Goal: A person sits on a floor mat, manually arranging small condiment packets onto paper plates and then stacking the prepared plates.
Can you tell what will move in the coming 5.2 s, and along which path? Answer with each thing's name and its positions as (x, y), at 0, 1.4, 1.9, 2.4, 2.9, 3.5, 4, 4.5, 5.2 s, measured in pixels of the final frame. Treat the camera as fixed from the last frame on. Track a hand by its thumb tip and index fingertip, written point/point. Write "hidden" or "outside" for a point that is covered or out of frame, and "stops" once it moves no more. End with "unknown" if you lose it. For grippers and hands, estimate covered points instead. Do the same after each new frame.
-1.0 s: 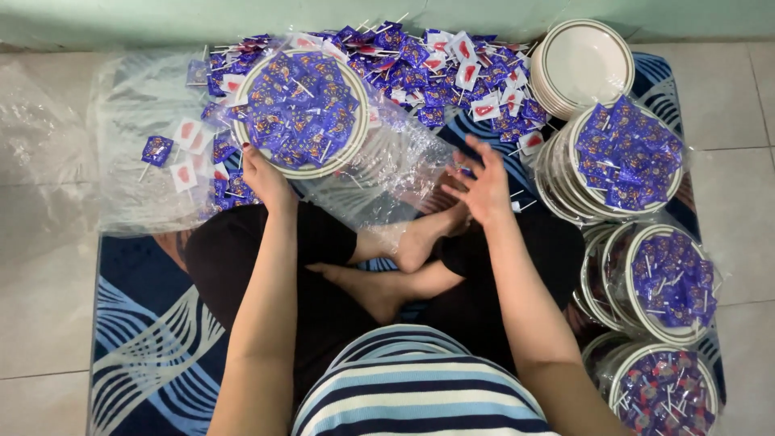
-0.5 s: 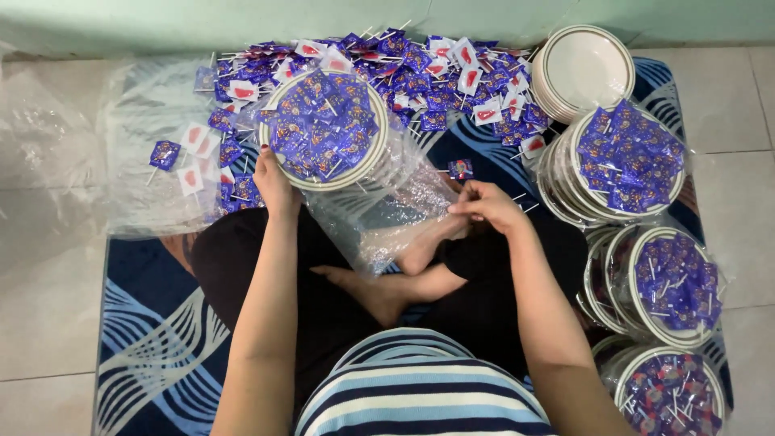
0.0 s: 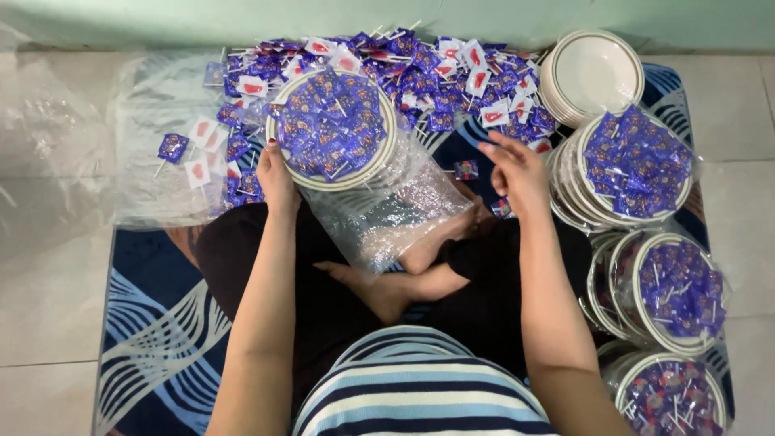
plastic-wrapped plate of purple packets: (331, 127) (404, 158) (421, 137) (422, 150) (478, 162) (654, 280) (692, 271) (658, 270) (652, 268)
left hand: (270, 147)/(283, 149) (335, 117)/(359, 129) (374, 183)/(377, 196) (366, 112)/(383, 125) (435, 129)/(439, 121) (632, 223)/(634, 219) (658, 242)/(670, 223) (627, 244)/(636, 226) (597, 217)/(589, 195)
right hand: (487, 148)/(491, 134) (462, 124)/(452, 131) (494, 118)/(483, 121) (495, 134)/(496, 128) (551, 168)/(546, 166) (726, 339)/(717, 333) (753, 302)/(744, 297) (698, 288)/(682, 286) (732, 304)/(732, 283)

